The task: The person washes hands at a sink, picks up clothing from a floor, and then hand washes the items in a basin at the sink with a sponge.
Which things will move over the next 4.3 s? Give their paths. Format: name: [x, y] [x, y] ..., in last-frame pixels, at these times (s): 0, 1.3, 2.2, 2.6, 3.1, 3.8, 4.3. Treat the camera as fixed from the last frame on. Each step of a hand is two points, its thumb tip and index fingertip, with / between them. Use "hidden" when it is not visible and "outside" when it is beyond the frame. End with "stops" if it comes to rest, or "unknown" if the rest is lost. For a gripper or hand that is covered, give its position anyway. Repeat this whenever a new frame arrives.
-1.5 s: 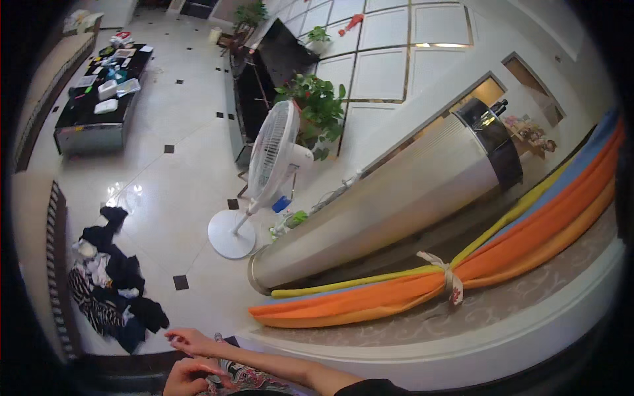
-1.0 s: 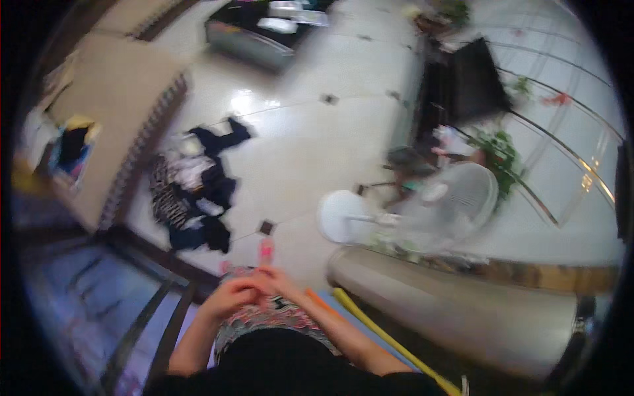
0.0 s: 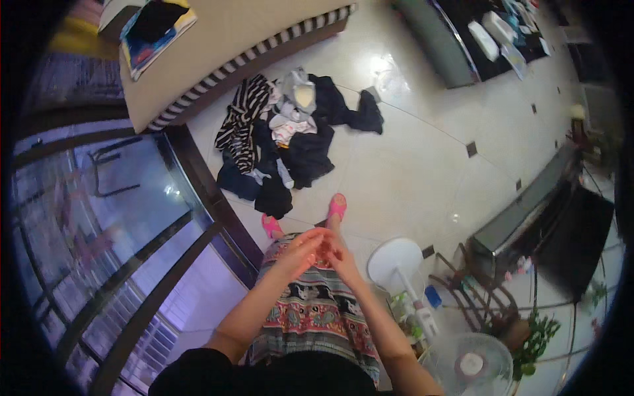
grey padded bra: [298, 91] [298, 91] [340, 126] [322, 138] [296, 161] [201, 341] [222, 387]
white floral underwear: [286, 130] [286, 130] [288, 136] [253, 173] [236, 277] [237, 381] outside
left hand: [319, 236]/[332, 235] [278, 159]/[282, 158] [288, 159]/[284, 155] [261, 194]/[255, 193] [251, 293]/[245, 294] [251, 380]/[248, 381] outside
right hand: [325, 249]/[323, 248] [332, 113]/[329, 109] [388, 127]/[390, 128] [377, 147]/[374, 138] [348, 156]/[348, 161] [181, 323]/[178, 315] [197, 375]/[195, 378]

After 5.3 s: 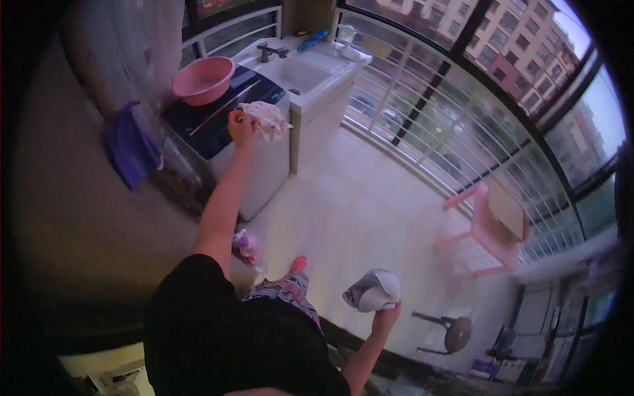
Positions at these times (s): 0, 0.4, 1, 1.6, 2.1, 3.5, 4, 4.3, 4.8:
grey padded bra: [373, 291] [379, 188] [362, 105] [327, 62] [309, 70] [285, 53] [298, 52] [291, 84] [291, 86]
white floral underwear: [263, 120] [227, 108] stops
pink plastic basin: [203, 80] [203, 80] [203, 80] [203, 80] [203, 80] [289, 49] [300, 80] [289, 92] [293, 87]
metal faucet lever: [283, 51] [283, 51] [283, 51] [283, 51] [283, 51] [283, 51] [283, 51] [283, 51] [266, 50]
left hand: [250, 114]/[245, 115] [222, 118]/[209, 117] [343, 99]/[340, 98] [344, 60]/[347, 54] [289, 64]/[288, 72] [268, 54]/[266, 54] [278, 53]/[283, 51] [282, 86]/[280, 87] [281, 90]/[278, 94]
right hand: [391, 298]/[395, 291] [401, 188]/[399, 185] [385, 89]/[382, 87] [346, 55]/[339, 57] [316, 51]/[314, 58] [296, 37]/[291, 43] [319, 83]/[318, 83] [315, 94]/[313, 94] [262, 54]/[265, 56]

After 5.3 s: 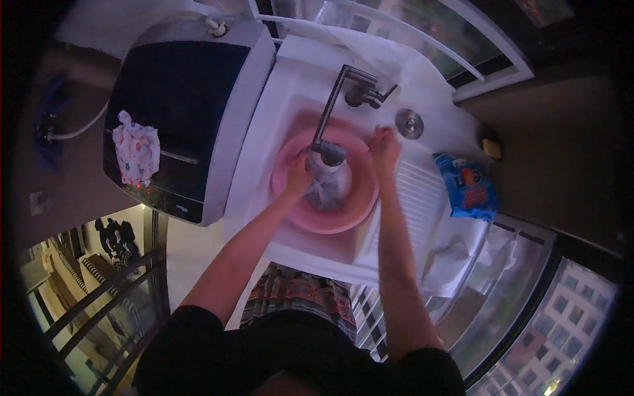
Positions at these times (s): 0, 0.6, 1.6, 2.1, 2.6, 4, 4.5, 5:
grey padded bra: [327, 184] [338, 192] [334, 191] [314, 193] [326, 185] [332, 182] [305, 187] [306, 189]
left hand: [312, 168]/[310, 157] [314, 167]/[310, 161] [302, 181]/[297, 171] [297, 175]/[312, 179] [292, 160]/[306, 165] [314, 191]/[309, 187] [286, 174]/[291, 183] [300, 172]/[316, 178]
right hand: [376, 127]/[379, 130] [363, 181]/[343, 179] [379, 181]/[377, 171] [336, 188]/[340, 183] [349, 194]/[352, 177] [338, 184]/[347, 175] [320, 181]/[329, 164] [297, 203]/[302, 194]

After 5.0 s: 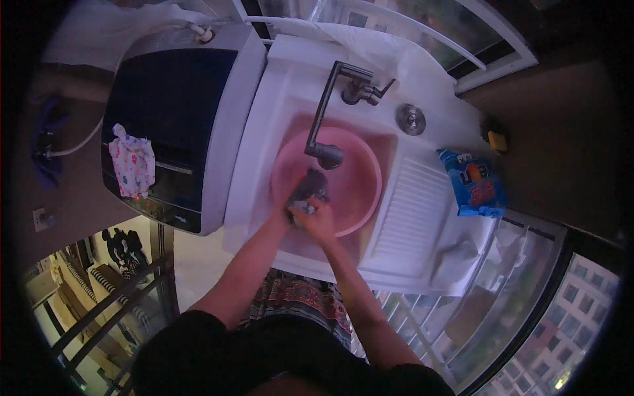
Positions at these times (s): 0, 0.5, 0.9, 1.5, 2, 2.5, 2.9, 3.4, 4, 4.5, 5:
grey padded bra: [308, 193] [312, 181] [307, 181] [324, 184] [334, 189] [329, 173] [317, 174] [316, 173] [314, 180] [325, 185] [327, 190]
yellow soap bar: [497, 141] [497, 141] [497, 141] [497, 141] [497, 141] [497, 141] [497, 141] [497, 141] [497, 141] [499, 139] [397, 186]
left hand: [302, 175]/[318, 181] [288, 170]/[288, 166] [301, 169]/[312, 176] [302, 173]/[299, 169] [317, 227]/[324, 219] [315, 176]/[317, 174] [301, 168]/[312, 168] [301, 180]/[309, 182] [307, 182]/[315, 185] [322, 184]/[326, 186] [319, 186]/[330, 189]
right hand: [298, 208]/[304, 198] [328, 183]/[334, 163] [318, 192]/[319, 177] [344, 177]/[351, 168] [342, 180]/[341, 169] [343, 183]/[342, 179] [344, 168]/[343, 164] [382, 123]/[389, 116] [404, 109]/[406, 107] [493, 142]/[496, 134] [389, 199]/[398, 192]

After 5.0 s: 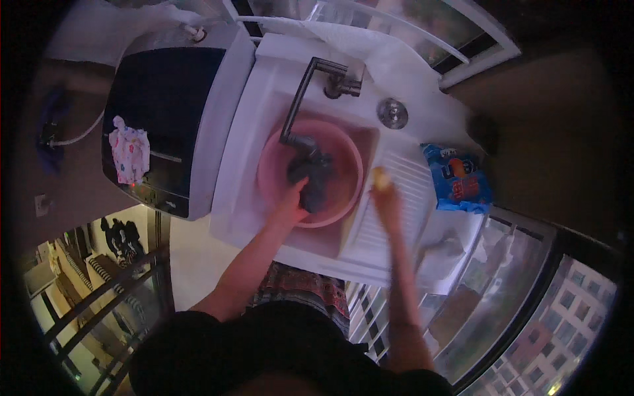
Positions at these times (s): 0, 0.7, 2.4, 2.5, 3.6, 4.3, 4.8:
grey padded bra: [311, 180] [317, 171] [296, 189] [296, 190] [307, 181] [308, 167] [305, 176]
yellow soap bar: [379, 178] [332, 190] [297, 170] [303, 169] [330, 171] [294, 194] [321, 168]
left hand: [303, 176]/[314, 179] [317, 181]/[324, 185] [294, 169]/[302, 171] [293, 168]/[301, 170] [300, 180]/[310, 180] [296, 173]/[307, 175] [301, 184]/[307, 182]
right hand: [372, 191]/[382, 184] [329, 181]/[336, 181] [292, 166]/[310, 164] [297, 163]/[315, 162] [305, 170]/[329, 168] [288, 194]/[298, 185] [297, 173]/[323, 161]

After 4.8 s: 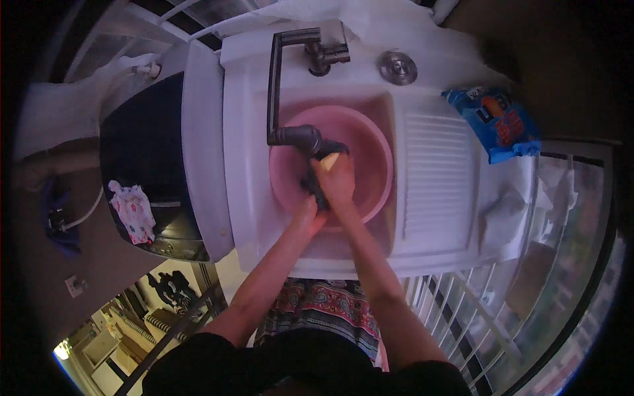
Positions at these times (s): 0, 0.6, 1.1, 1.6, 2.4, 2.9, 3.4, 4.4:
grey padded bra: [319, 176] [317, 193] [312, 166] [323, 160] [322, 170] [328, 180] [326, 175] [314, 183]
metal faucet spout: [274, 87] [249, 71] [244, 71] stops
yellow soap bar: [330, 161] [289, 137] [348, 167] [310, 173] [364, 176] [367, 168] [316, 176] [367, 165]
left hand: [317, 187]/[324, 182] [309, 202]/[311, 192] [298, 182]/[303, 176] [323, 186]/[332, 179] [299, 198]/[302, 184] [296, 177]/[306, 177] [308, 176]/[324, 172] [289, 184]/[300, 176]
right hand: [308, 176]/[333, 152] [281, 148]/[290, 138] [326, 178]/[333, 162] [309, 176]/[329, 155] [346, 177]/[351, 171] [362, 172]/[352, 164] [305, 186]/[325, 168] [357, 160]/[375, 154]

